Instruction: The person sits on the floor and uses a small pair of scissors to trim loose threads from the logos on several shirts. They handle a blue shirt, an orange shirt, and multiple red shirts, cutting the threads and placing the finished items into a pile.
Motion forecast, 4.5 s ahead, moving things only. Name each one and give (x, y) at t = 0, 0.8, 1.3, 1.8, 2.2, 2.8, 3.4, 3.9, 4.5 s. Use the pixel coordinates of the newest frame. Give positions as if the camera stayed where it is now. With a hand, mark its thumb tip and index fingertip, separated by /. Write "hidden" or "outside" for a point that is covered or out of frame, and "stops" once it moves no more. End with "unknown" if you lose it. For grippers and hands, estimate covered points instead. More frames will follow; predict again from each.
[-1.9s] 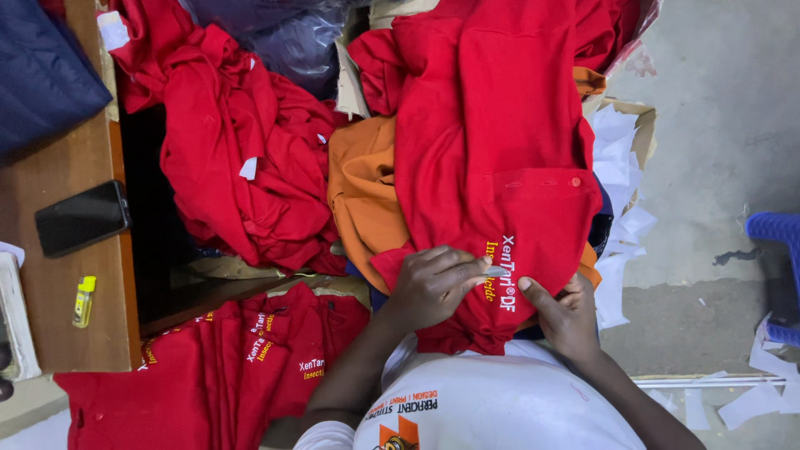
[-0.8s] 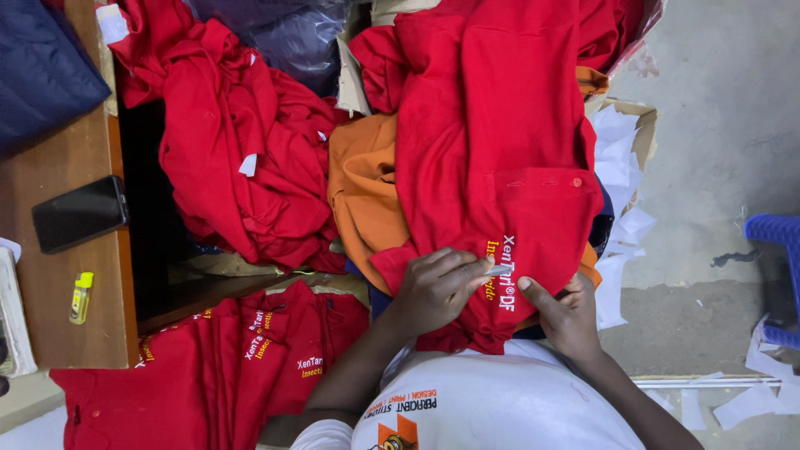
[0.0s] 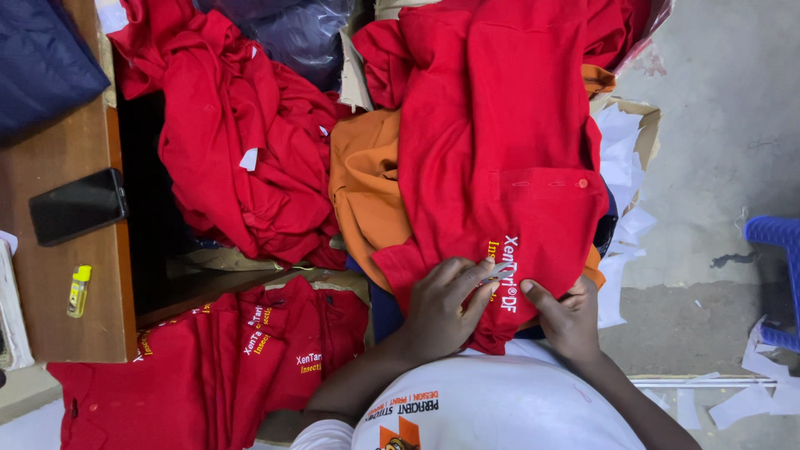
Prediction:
right hand: (533, 286)/(537, 285) (525, 283)/(531, 276) (547, 263)/(547, 241) (527, 249)/(547, 231) (525, 250)/(547, 237) (521, 249)/(542, 235) (522, 255)/(543, 236) (529, 259)/(545, 239) (526, 263)/(543, 242)

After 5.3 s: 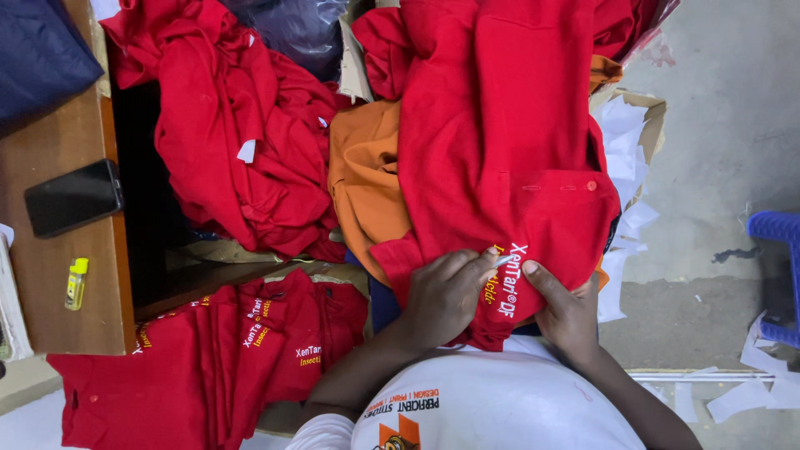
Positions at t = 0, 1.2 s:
right hand: (523, 262)/(541, 239) (532, 285)/(534, 243)

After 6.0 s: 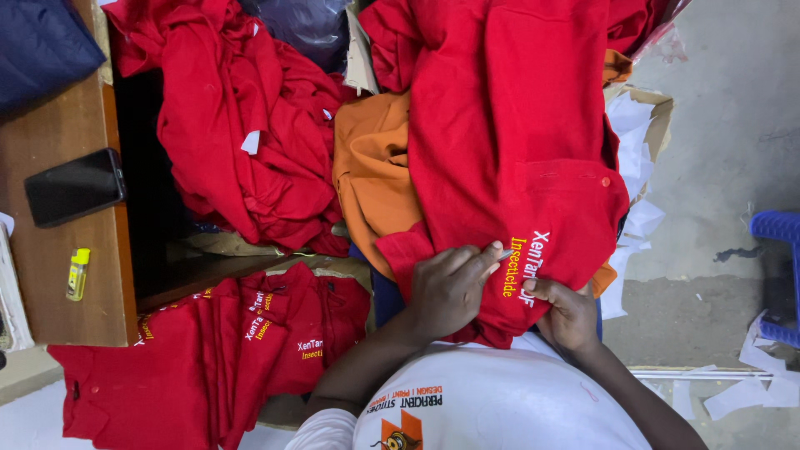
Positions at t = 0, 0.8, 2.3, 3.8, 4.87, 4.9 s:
small metal thread scissors: (502, 255) (500, 268) (503, 275) (506, 285) stops
left hand: (496, 265)/(503, 250) (498, 277)/(503, 252) (498, 284)/(505, 266) (501, 295)/(506, 272) stops
right hand: (531, 290)/(539, 249) (537, 267)/(545, 234) (534, 262)/(551, 229) (530, 259)/(544, 233) (524, 259)/(538, 237) (523, 259)/(539, 237)

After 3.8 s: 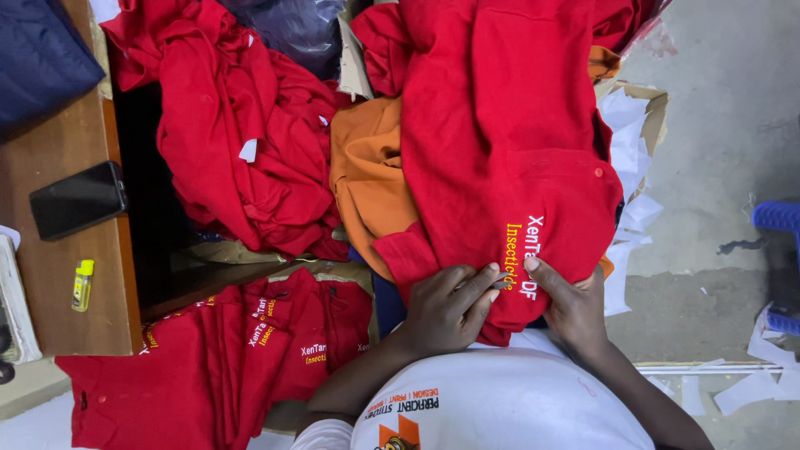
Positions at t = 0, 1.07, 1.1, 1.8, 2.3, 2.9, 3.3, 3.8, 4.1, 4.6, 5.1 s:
right hand: (523, 256)/(536, 230) (517, 256)/(531, 234) (517, 257)/(532, 235) (521, 256)/(536, 235) (519, 257)/(535, 234) (518, 256)/(535, 234) (519, 259)/(533, 237) (526, 257)/(537, 232) (541, 256)/(545, 233) (539, 264)/(547, 238) (528, 259)/(540, 231)

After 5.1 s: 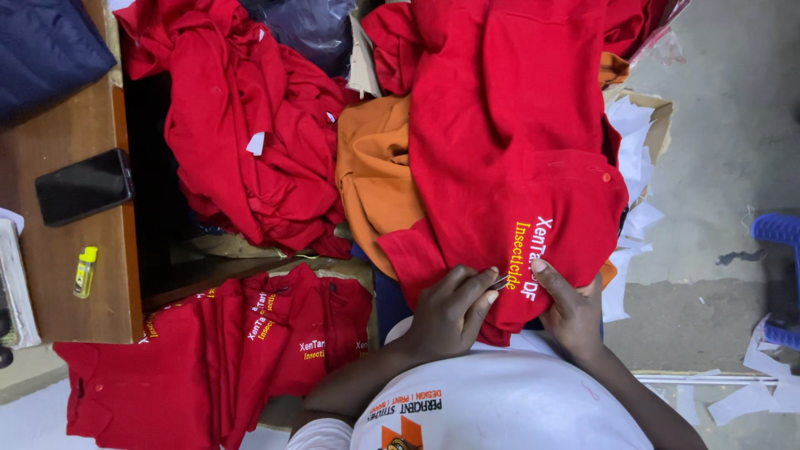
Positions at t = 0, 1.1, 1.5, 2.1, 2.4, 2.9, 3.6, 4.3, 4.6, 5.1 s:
right hand: (533, 258)/(546, 231) (517, 264)/(543, 235) (517, 264)/(541, 236) (521, 256)/(538, 241) stops

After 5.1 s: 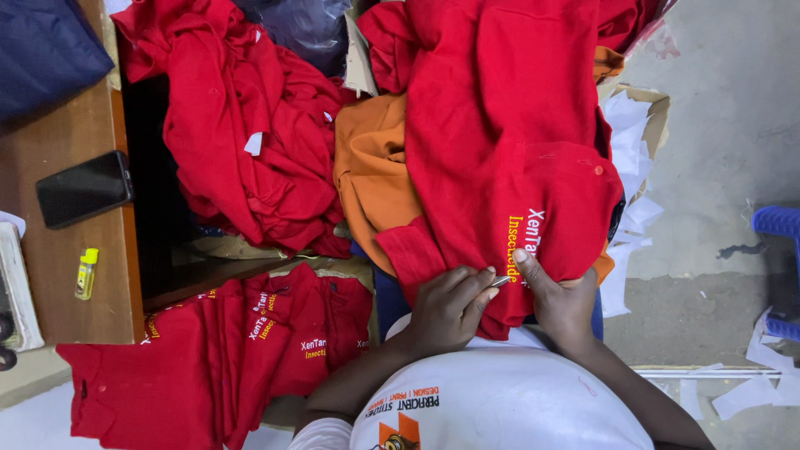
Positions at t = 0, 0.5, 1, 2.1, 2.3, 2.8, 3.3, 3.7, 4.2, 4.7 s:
small metal thread scissors: (498, 281) (496, 280) (495, 280) (492, 260) (491, 261) (494, 260) (492, 257) hidden hidden hidden
left hand: (496, 291)/(499, 276) (495, 289)/(495, 270) (490, 286)/(492, 269) (488, 271)/(497, 246) (486, 272)/(496, 249) (490, 271)/(495, 255) (489, 267)/(493, 249) (505, 316)/(507, 289) (470, 292)/(502, 290) (464, 214)/(467, 177)
right hand: (518, 250)/(531, 236) (518, 250)/(534, 235) (519, 252)/(537, 233) (515, 273)/(532, 235) (514, 274)/(532, 234) (515, 272)/(530, 236) (518, 272)/(535, 237) (512, 281)/(525, 243) (512, 292)/(506, 246) (511, 282)/(510, 235)

